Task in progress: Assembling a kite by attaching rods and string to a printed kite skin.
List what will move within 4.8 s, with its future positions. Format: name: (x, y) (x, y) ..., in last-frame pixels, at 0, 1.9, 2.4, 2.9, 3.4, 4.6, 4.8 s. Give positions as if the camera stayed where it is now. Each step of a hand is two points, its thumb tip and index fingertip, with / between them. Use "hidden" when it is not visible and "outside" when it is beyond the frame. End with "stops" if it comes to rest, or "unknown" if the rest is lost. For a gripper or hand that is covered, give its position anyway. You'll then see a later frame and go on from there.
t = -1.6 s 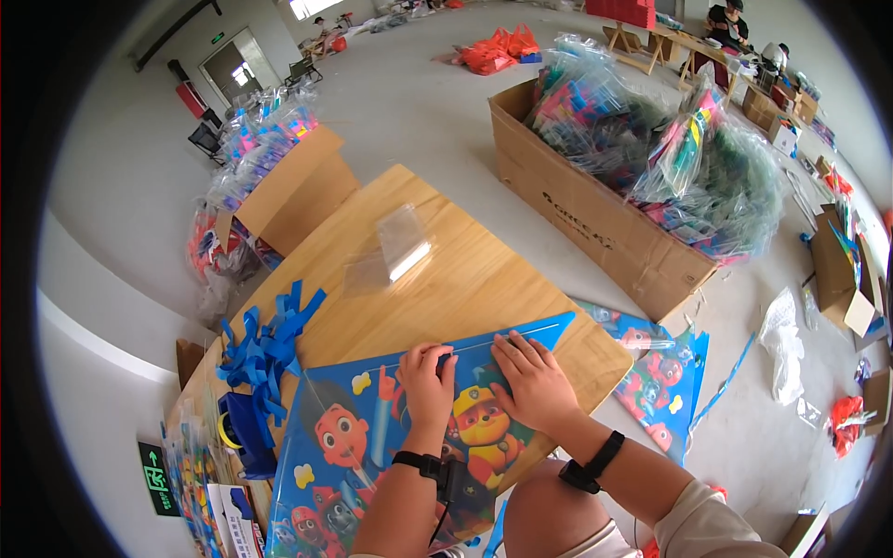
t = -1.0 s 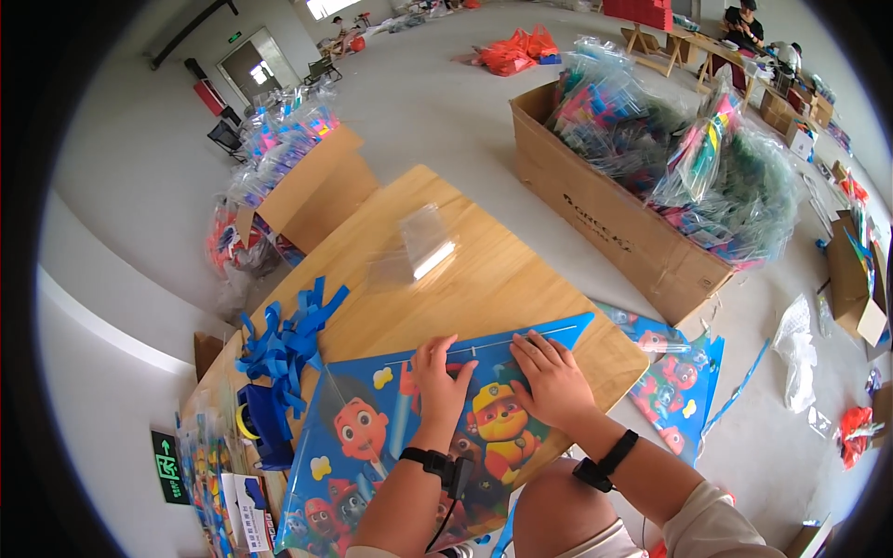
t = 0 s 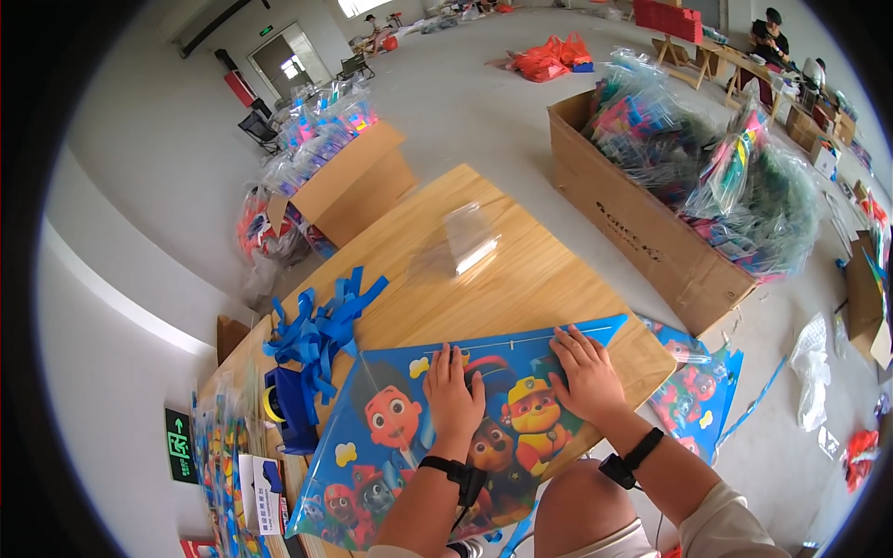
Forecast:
long clear tape strip: hidden hidden hidden hidden hidden outside (331, 548)
left hand: (475, 375)/(456, 351) outside (287, 540)/(284, 532) (296, 438)/(300, 432) (286, 405)/(308, 412) outside outside

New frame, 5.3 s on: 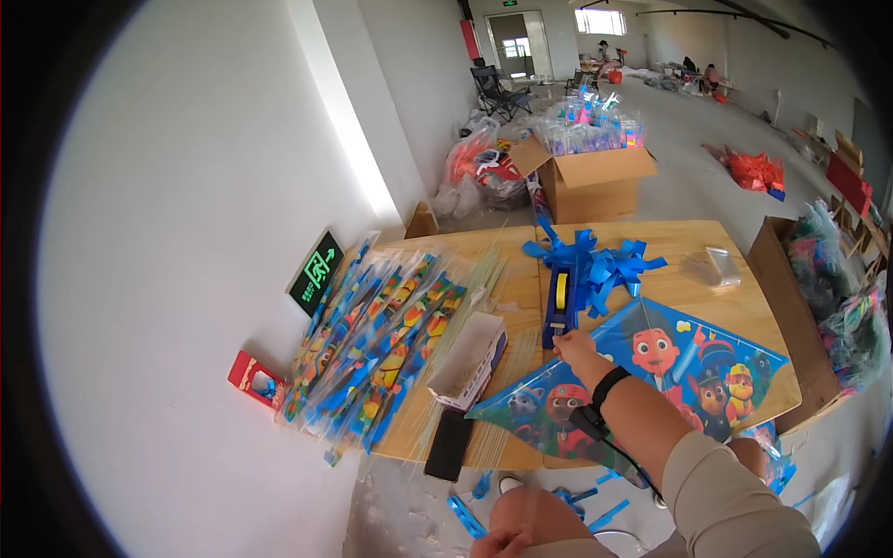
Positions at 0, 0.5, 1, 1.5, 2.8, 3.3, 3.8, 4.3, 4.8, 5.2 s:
long clear tape strip: (527, 425) (596, 413) (826, 506) (792, 498) (769, 493) (759, 469) (751, 393) (718, 341) stops
left hand: (527, 537)/(530, 531) (520, 543)/(521, 533) (681, 537)/(693, 519) (655, 536)/(648, 531) (606, 525)/(603, 516) (628, 465)/(622, 456) (657, 346)/(654, 352) (640, 310)/(629, 314) stops
right hand: (551, 337)/(556, 344) (675, 302)/(665, 296) unknown

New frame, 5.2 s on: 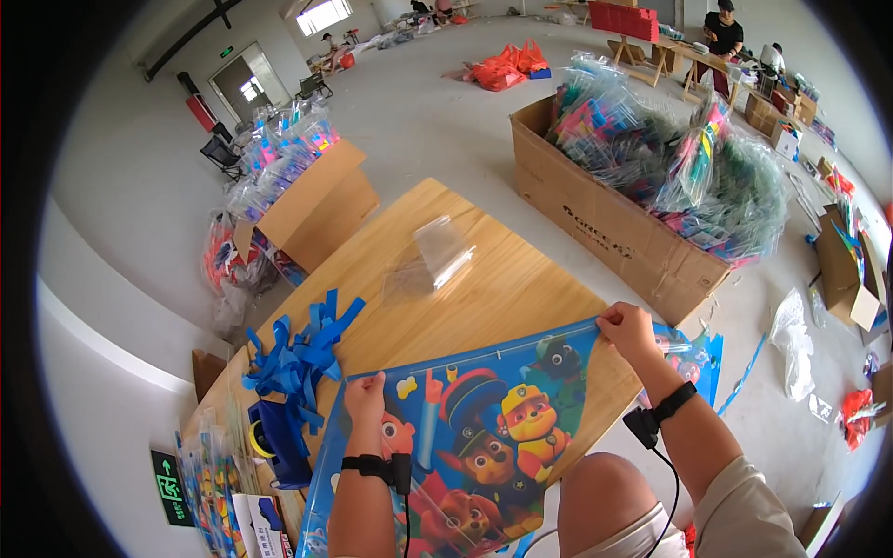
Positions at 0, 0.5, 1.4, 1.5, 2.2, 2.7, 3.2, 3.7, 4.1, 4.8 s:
long clear tape strip: (488, 350) (490, 349) (485, 351) (485, 350) (462, 357) (464, 356) (464, 358) (472, 355) (477, 352) hidden
left hand: (381, 373)/(375, 381) (381, 371)/(376, 380) (377, 379)/(369, 370) (388, 380)/(381, 368) (435, 392)/(409, 366) (439, 391)/(419, 365) (440, 390)/(420, 364) (438, 391)/(417, 366) (436, 389)/(416, 363) (524, 481)/(526, 459)
right hand: (600, 322)/(604, 320) (599, 323)/(605, 322) (599, 325)/(611, 315) (600, 325)/(612, 315) (502, 369)/(488, 349) (475, 385)/(459, 368) (534, 353)/(514, 335) (570, 358)/(550, 346) (619, 339)/(601, 331) (627, 512)/(617, 514)

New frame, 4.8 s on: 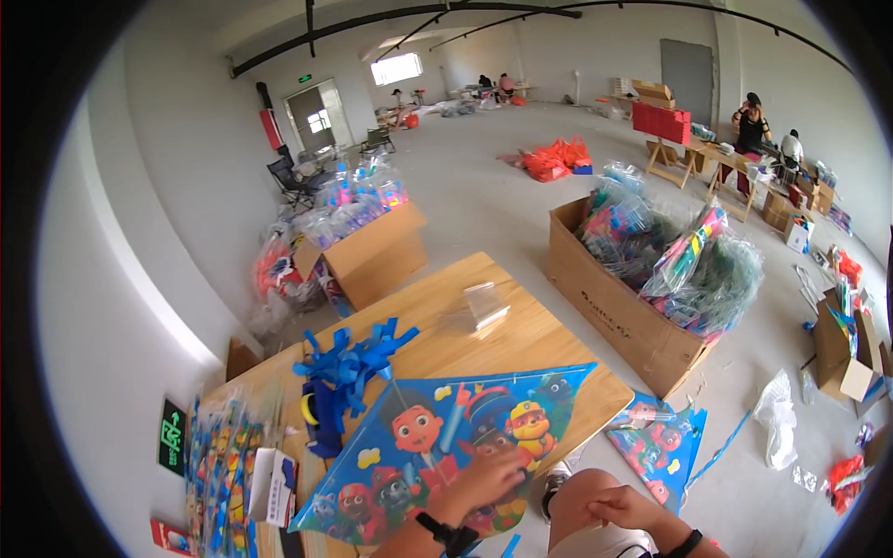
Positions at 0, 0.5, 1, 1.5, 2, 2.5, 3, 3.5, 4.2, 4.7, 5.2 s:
small clear tape piece: hidden hidden hidden hidden hidden hidden hidden (334, 472) (522, 520) (546, 528) (554, 519)
left hand: (516, 475)/(520, 459) outside outside outside (349, 535)/(350, 521) (312, 431)/(321, 434) (303, 426)/(314, 429) (341, 472)/(338, 474) (501, 548)/(521, 522) (539, 548)/(544, 528) (545, 539)/(539, 503)
right hand: (593, 504)/(585, 509) (563, 520)/(562, 513) (591, 550)/(588, 542) outside outside outside (563, 537)/(559, 543) (561, 538)/(553, 543) (525, 529)/(517, 515) (552, 532)/(551, 526) (569, 528)/(570, 525)

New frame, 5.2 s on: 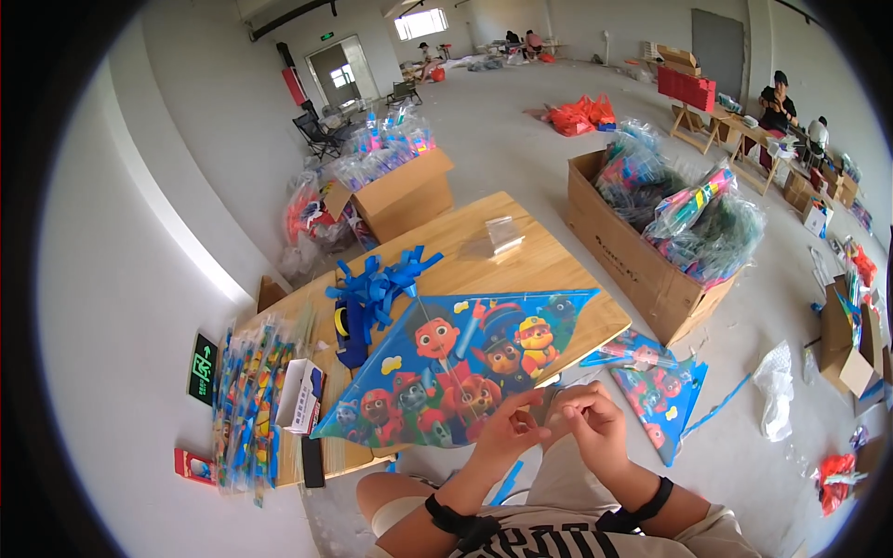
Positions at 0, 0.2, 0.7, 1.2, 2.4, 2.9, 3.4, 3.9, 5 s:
small clear tape piece: (550, 405) (555, 408) (551, 413) (553, 352) (523, 309) (523, 309) (525, 302) hidden hidden
left hand: (540, 425)/(538, 392) (553, 427)/(552, 409) (547, 426)/(543, 422) (556, 368)/(555, 374) (527, 314)/(525, 323) (525, 315)/(523, 324) (530, 327)/(527, 307) (541, 324)/(537, 306) (343, 342)/(351, 352)
right hand: (561, 414)/(563, 409) (570, 402)/(563, 401) (577, 396)/(567, 390) (559, 344)/(564, 340) (524, 301)/(529, 301) (523, 303)/(529, 301) (537, 289)/(542, 285) (607, 366)/(605, 368) (586, 429)/(587, 434)

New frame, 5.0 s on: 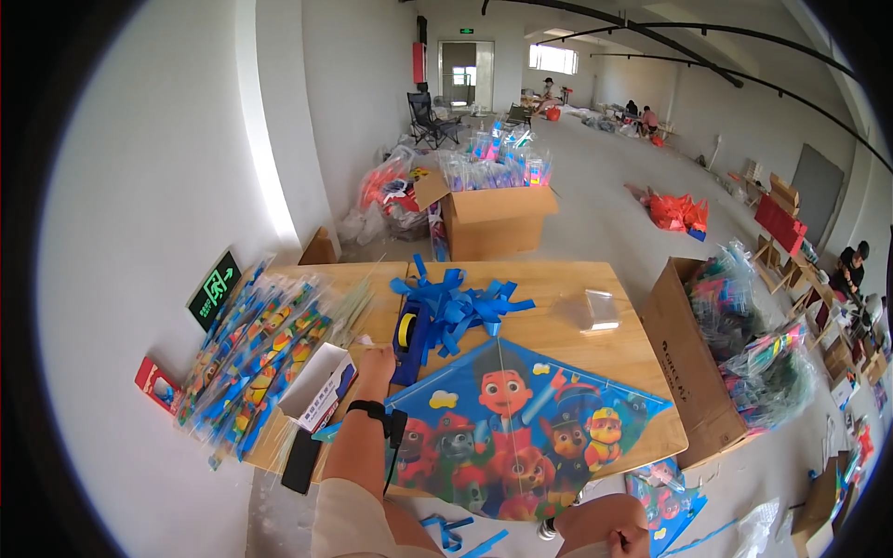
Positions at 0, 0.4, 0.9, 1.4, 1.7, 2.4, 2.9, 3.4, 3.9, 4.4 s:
small clear tape piece: hidden hidden (350, 373) (549, 504) (562, 537) (552, 552) (548, 548) (548, 548) (559, 516) (590, 414)
left hand: (388, 345)/(390, 358) (389, 338)/(394, 347) (382, 384)/(372, 385) (533, 513)/(540, 496) (550, 551)/(555, 536) (546, 556)/(547, 549) (542, 553)/(541, 544) (544, 547)/(540, 525) (563, 506)/(558, 501) (595, 406)/(591, 400)
right hand: (616, 534)/(613, 538) (614, 534)/(612, 538) (607, 533)/(605, 537) (576, 522)/(578, 508) (569, 541)/(575, 535) outside/(563, 550) outside/(554, 551) outside/(548, 557) (557, 528)/(555, 527) (589, 423)/(581, 435)

